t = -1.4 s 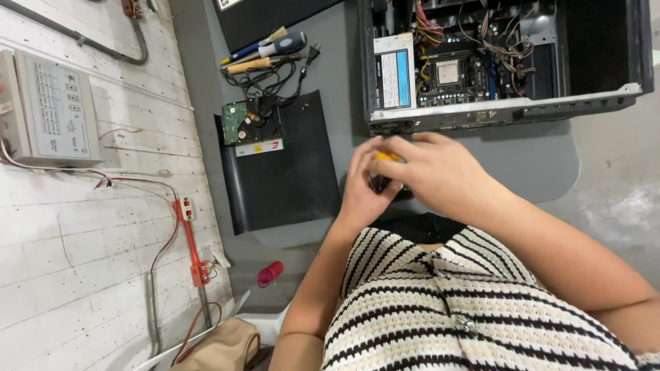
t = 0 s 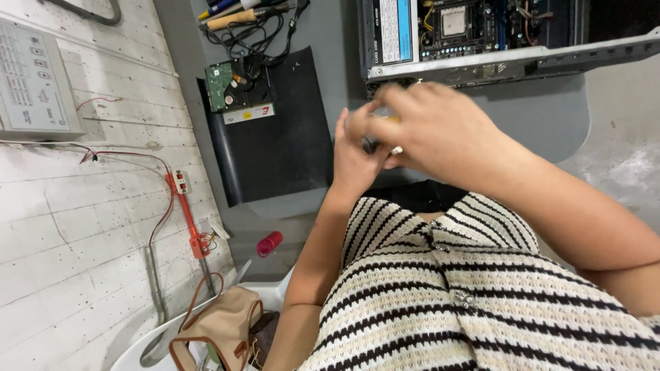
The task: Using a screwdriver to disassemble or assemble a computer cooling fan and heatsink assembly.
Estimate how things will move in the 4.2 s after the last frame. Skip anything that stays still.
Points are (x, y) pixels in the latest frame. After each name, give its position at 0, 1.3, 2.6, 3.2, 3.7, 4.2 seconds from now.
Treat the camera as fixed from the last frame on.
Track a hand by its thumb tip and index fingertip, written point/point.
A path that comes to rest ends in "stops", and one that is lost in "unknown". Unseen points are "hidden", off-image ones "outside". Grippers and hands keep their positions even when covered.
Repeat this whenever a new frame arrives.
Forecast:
yellow-handled screwdriver: (390, 121) (380, 140) hidden hidden hidden hidden
left hand: (399, 136)/(378, 103) (408, 159)/(395, 126) (419, 165)/(393, 115) (398, 177)/(388, 134) (404, 170)/(389, 135) (197, 258)/(161, 203)
right hand: (390, 165)/(368, 121) (379, 153)/(388, 129) (392, 134)/(392, 111) (410, 141)/(394, 138) (387, 144)/(395, 151) (401, 139)/(401, 140)

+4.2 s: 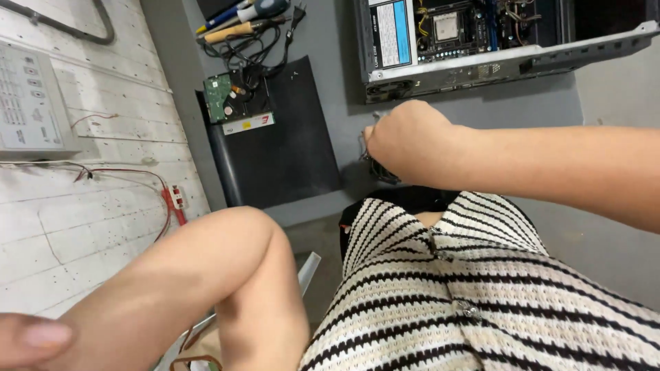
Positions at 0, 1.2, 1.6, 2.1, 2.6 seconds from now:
yellow-handled screwdriver: hidden hidden hidden (388, 124) (491, 160)
left hand: (193, 267)/(157, 212) (396, 175)/(377, 136) (399, 174)/(378, 134) (399, 176)/(375, 136) (385, 179)/(364, 144)
right hand: (396, 142)/(396, 144) (386, 132)/(387, 127) (414, 129)/(393, 126) (369, 137)/(402, 113) (537, 171)/(534, 165)

